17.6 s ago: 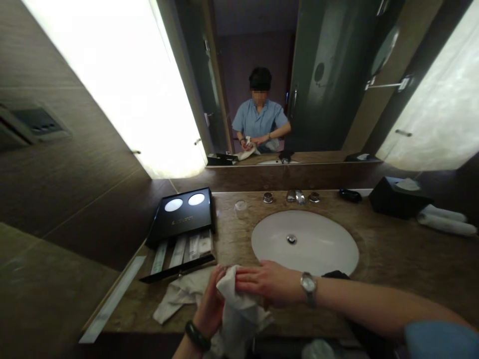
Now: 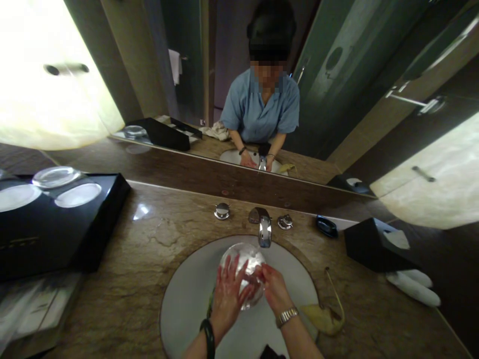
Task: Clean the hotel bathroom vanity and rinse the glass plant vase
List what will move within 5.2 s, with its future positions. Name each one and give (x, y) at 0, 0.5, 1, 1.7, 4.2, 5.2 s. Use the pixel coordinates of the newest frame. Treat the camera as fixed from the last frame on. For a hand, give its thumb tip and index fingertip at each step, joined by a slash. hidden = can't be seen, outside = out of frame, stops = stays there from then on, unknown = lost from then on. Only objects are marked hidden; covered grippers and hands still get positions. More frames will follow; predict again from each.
round glass vase: (243, 274) (244, 273) (256, 290) (258, 289) (239, 292) (245, 305)
left hand: (247, 280)/(246, 262) (230, 249)/(230, 256) (240, 258)/(242, 265) (249, 255)/(244, 265) (225, 262)/(227, 264) (229, 279)/(231, 275)
right hand: (261, 266)/(261, 266) (262, 287)/(259, 284) (250, 294)/(246, 282) (256, 285)/(247, 285) (248, 308)/(242, 300) (257, 323)/(245, 296)

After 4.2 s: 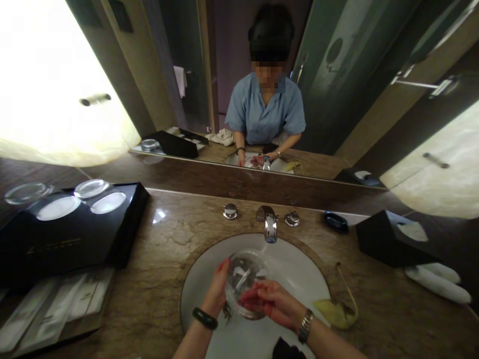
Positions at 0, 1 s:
round glass vase: (248, 285) (254, 296)
left hand: (234, 258)/(237, 260) (237, 272)/(240, 269)
right hand: (256, 298)/(251, 292) (266, 313)/(253, 288)

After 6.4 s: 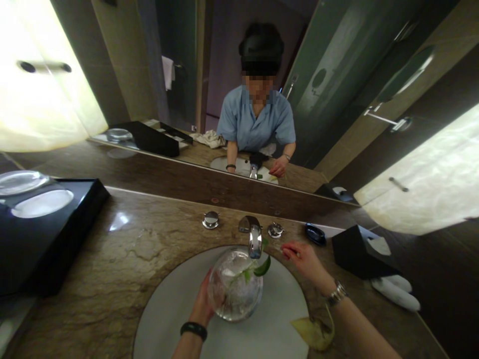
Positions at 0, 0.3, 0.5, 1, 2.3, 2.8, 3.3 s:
round glass vase: hidden hidden (238, 287) (237, 284) (243, 317) outside hidden
green plant cutting: hidden hidden (259, 271) (257, 270) (271, 293) (275, 279) hidden
right hand: (284, 249)/(280, 252) (284, 240)/(278, 231) (284, 239)/(277, 224) (281, 240)/(272, 226) outside/(270, 321) outside/(289, 299) unknown

